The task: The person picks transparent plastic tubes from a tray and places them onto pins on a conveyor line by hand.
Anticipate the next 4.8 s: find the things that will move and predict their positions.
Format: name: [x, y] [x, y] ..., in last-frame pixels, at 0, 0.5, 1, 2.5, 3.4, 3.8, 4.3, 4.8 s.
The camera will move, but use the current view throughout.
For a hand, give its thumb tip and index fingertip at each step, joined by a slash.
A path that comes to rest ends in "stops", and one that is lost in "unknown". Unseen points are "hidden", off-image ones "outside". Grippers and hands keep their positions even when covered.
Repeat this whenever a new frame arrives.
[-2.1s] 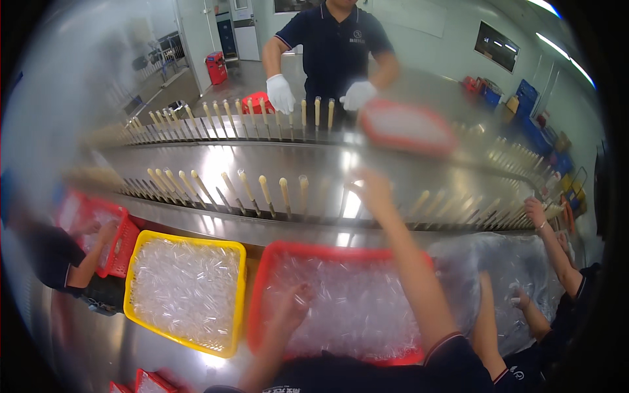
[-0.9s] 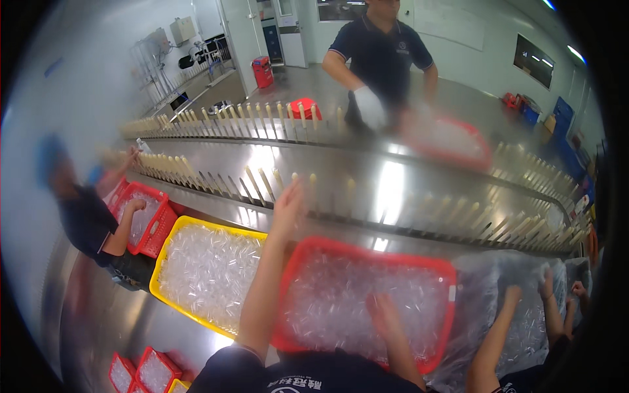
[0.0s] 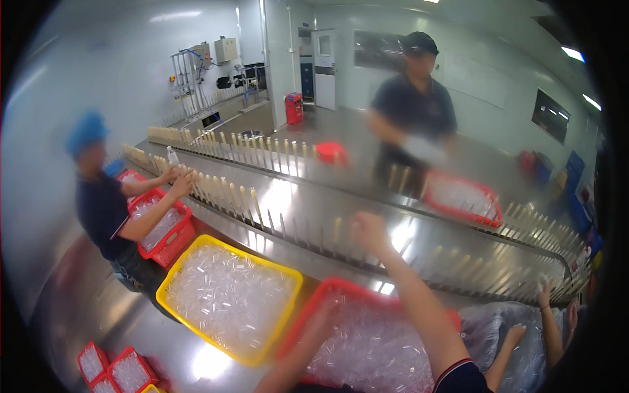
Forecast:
transparent plastic tube: hidden [313, 293] [278, 205] hidden hidden hidden hidden hidden
transparent plastic tube: hidden hidden hidden [442, 301] [434, 247] hidden hidden hidden
transparent plastic tube: hidden hidden hidden hidden hidden [403, 305] [412, 232] hidden
left hand: [329, 298]/[338, 296] [317, 291]/[318, 280] [284, 210]/[276, 204] [400, 227]/[391, 228] [385, 352]/[386, 349] [405, 300]/[404, 297] [409, 232]/[401, 229] [445, 284]/[438, 275]
right hand: [347, 227]/[346, 218] [360, 230]/[358, 219] [334, 348]/[332, 341] [446, 307]/[442, 301] [438, 256]/[440, 252] [442, 244]/[446, 238] [463, 309]/[464, 306] [477, 311]/[476, 309]

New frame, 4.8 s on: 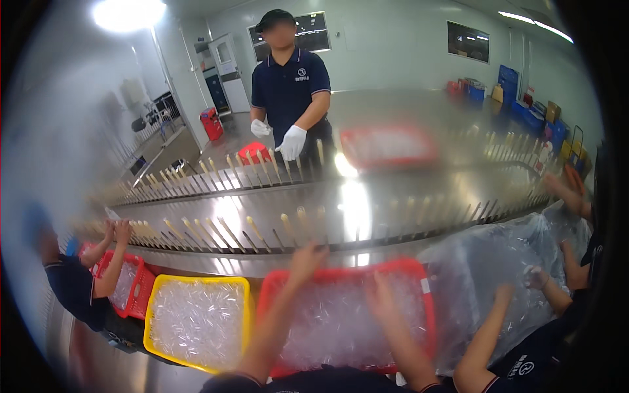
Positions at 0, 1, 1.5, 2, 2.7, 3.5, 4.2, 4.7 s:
transparent plastic tube: [371, 282] [415, 200] [382, 195] hidden hidden hidden hidden hidden
transparent plastic tube: hidden hidden hidden hidden hidden [434, 252] [425, 218] [470, 175]
left hand: [319, 251]/[313, 244] [322, 208]/[314, 202] [365, 206]/[358, 186] [408, 197]/[404, 188] [430, 282]/[427, 275] [431, 243]/[425, 239] [430, 210]/[423, 206] [471, 171]/[465, 169]
right hand: [373, 272]/[372, 269] [414, 218]/[412, 203] [384, 203]/[380, 193] [428, 190]/[426, 182] [449, 243]/[446, 237] [454, 282]/[451, 280] [478, 272]/[471, 268] [507, 230]/[500, 232]

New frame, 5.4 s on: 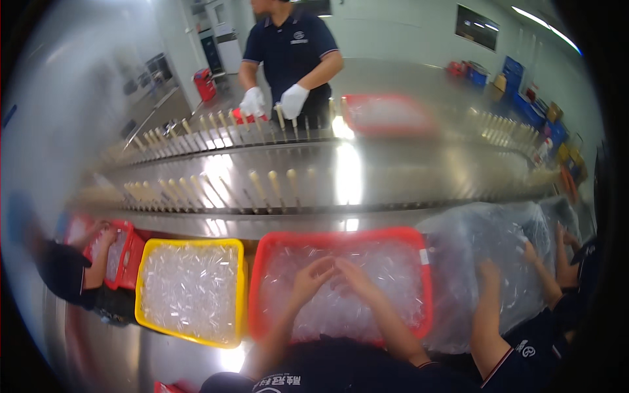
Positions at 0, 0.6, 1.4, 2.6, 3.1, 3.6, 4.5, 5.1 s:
transparent plastic tube: [332, 267] [362, 265] [373, 158] hidden hidden hidden hidden hidden
left hand: [330, 269]/[328, 257] [364, 267]/[358, 255] [379, 164]/[373, 152] [332, 182]/[322, 178] [382, 150]/[379, 151] [449, 208]/[445, 206] [264, 259]/[258, 252] [299, 150]/[292, 145]
right hand: [338, 264]/[333, 262] [371, 267]/[365, 257] [429, 217]/[423, 212] [439, 160]/[431, 153] [441, 269]/[434, 264] [463, 244]/[458, 239] [445, 292]/[437, 286] [459, 287]/[448, 279]

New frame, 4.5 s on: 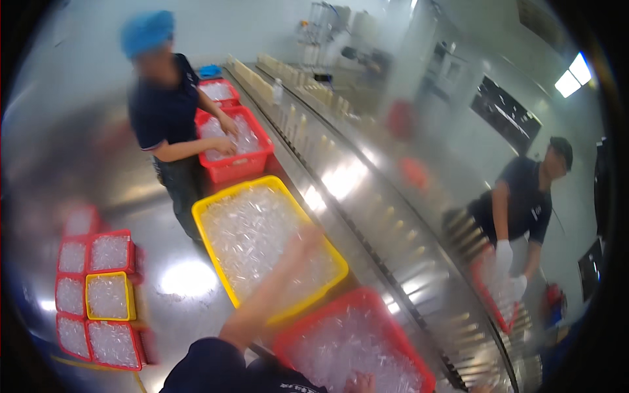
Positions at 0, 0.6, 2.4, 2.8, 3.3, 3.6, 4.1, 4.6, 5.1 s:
left hand: [316, 233]/[318, 227] [394, 212]/[394, 205] [244, 383]/[241, 377] [243, 365]/[245, 362] [209, 345]/[210, 344] [187, 358]/[189, 356] [168, 375]/[157, 370] [164, 309]/[163, 314] [169, 241]/[169, 248]
right hand: [353, 380]/[354, 372] [363, 385]/[364, 376] [313, 386]/[316, 376] [251, 372]/[255, 368] [228, 338]/[230, 338] [214, 339]/[223, 340] [215, 340]/[220, 342] [179, 324]/[179, 323] [176, 248]/[176, 250]

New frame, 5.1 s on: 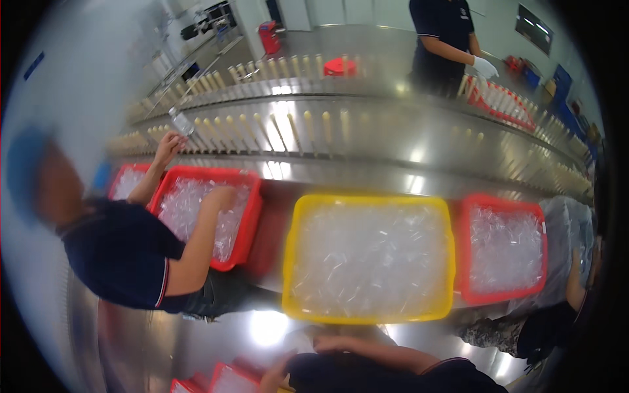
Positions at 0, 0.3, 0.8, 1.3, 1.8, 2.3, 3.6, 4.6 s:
transparent plastic tube: hidden hidden hidden hidden hidden hidden [430, 132] [409, 117]
left hand: [295, 352]/[299, 354] [284, 349]/[280, 343] [308, 346]/[310, 343] [372, 337]/[366, 341] [422, 327]/[412, 331] [427, 317]/[423, 321] [436, 134]/[427, 128] [413, 113]/[402, 104]
right hand: [313, 350]/[312, 351] [308, 334]/[306, 332] [343, 340]/[342, 332] [480, 298]/[477, 293] [481, 242]/[483, 230] [482, 254]/[484, 236] [488, 245]/[484, 238] [514, 252]/[513, 246]

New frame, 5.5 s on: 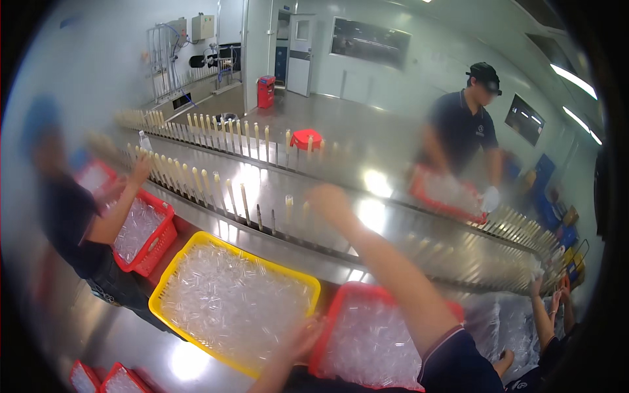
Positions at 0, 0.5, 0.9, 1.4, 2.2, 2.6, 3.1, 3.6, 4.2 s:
transparent plastic tube: [316, 322] [255, 262] [265, 229] [300, 202] hidden hidden hidden hidden hidden
transparent plastic tube: hidden hidden hidden [374, 302] [362, 302] [309, 204] hidden hidden hidden
transparent plastic tube: hidden hidden hidden hidden hidden [382, 320] [397, 302] [409, 233] hidden
left hand: [311, 320]/[312, 314] [259, 277]/[257, 264] [270, 235]/[270, 234] [307, 207]/[300, 210] [365, 312]/[367, 304] [312, 204]/[309, 203] [359, 331]/[360, 326] [353, 335]/[353, 333] [305, 285]/[315, 280]
right hand: [313, 202]/[310, 198] [368, 209]/[373, 199] [398, 346]/[394, 346] [381, 313]/[378, 301] [366, 315]/[366, 294] [388, 306]/[387, 299] [407, 283]/[406, 278] [409, 236]/[407, 233] [379, 318]/[375, 321]

